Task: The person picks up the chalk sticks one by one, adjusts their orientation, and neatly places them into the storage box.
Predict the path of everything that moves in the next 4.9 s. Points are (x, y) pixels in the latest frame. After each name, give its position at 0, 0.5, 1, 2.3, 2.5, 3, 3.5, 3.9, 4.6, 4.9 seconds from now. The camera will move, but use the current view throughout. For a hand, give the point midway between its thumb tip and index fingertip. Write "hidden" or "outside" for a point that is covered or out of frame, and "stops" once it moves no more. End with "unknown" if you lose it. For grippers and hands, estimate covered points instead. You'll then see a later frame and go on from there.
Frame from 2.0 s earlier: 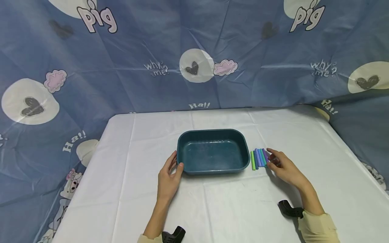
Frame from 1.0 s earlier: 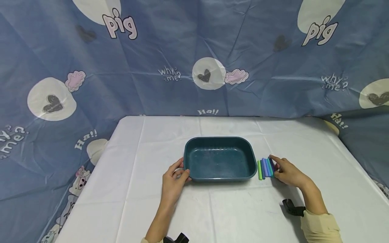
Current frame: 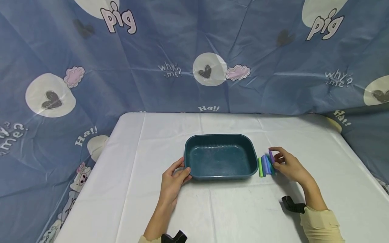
purple chalk stick: (272, 157) (272, 151) (267, 149) (257, 148) (256, 147) (253, 146) (247, 147) (244, 147) (240, 148) (239, 148)
right hand: (267, 156) (266, 149) (262, 148) (252, 147) (252, 146) (247, 145) (242, 145) (239, 146) (235, 147) (235, 147)

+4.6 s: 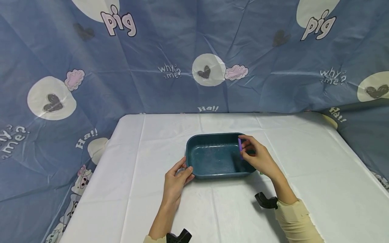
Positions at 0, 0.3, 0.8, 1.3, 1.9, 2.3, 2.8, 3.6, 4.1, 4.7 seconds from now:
purple chalk stick: (240, 146) (239, 146) (236, 146) (234, 147) (229, 149) (226, 148) (224, 148) (218, 150) (213, 152) (209, 155)
right hand: (235, 145) (235, 145) (232, 145) (229, 146) (224, 147) (221, 147) (219, 147) (214, 149) (209, 151) (205, 154)

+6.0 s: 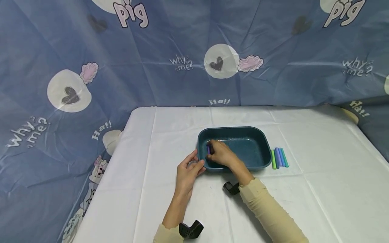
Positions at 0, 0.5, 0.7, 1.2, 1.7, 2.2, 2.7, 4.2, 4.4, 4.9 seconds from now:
right hand: (203, 149) (209, 145) (213, 144) (225, 143) (231, 142) (241, 138) (250, 136) (271, 137) (273, 138) (278, 142)

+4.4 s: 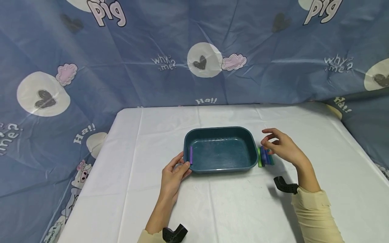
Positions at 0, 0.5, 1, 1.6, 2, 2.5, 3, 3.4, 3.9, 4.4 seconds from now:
teal green chalk stick: (271, 158) (271, 158) (271, 158) (269, 156) (269, 155) (269, 156) (269, 156) (269, 153) (274, 143) (267, 138)
right hand: (257, 137) (263, 141) (263, 146) (263, 150) (262, 151) (262, 152) (263, 153) (264, 149) (270, 137) (264, 131)

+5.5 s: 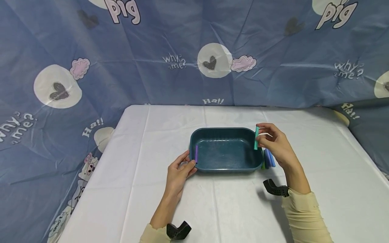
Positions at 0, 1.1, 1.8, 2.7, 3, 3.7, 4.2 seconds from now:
teal green chalk stick: (257, 138) (245, 141) (239, 142) (229, 143) (227, 144) (221, 145) (216, 146)
right hand: (253, 132) (241, 134) (234, 135) (224, 137) (222, 137) (217, 138) (212, 140)

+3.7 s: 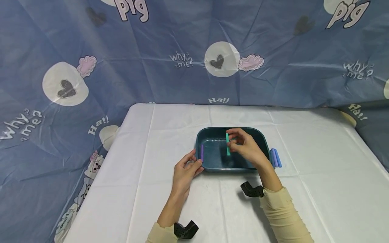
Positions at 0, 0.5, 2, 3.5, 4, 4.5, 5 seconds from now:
teal green chalk stick: (228, 144) (222, 145) (211, 149) (206, 152) stops
right hand: (224, 138) (218, 140) (207, 143) (201, 147) (201, 147) (201, 147) (207, 148)

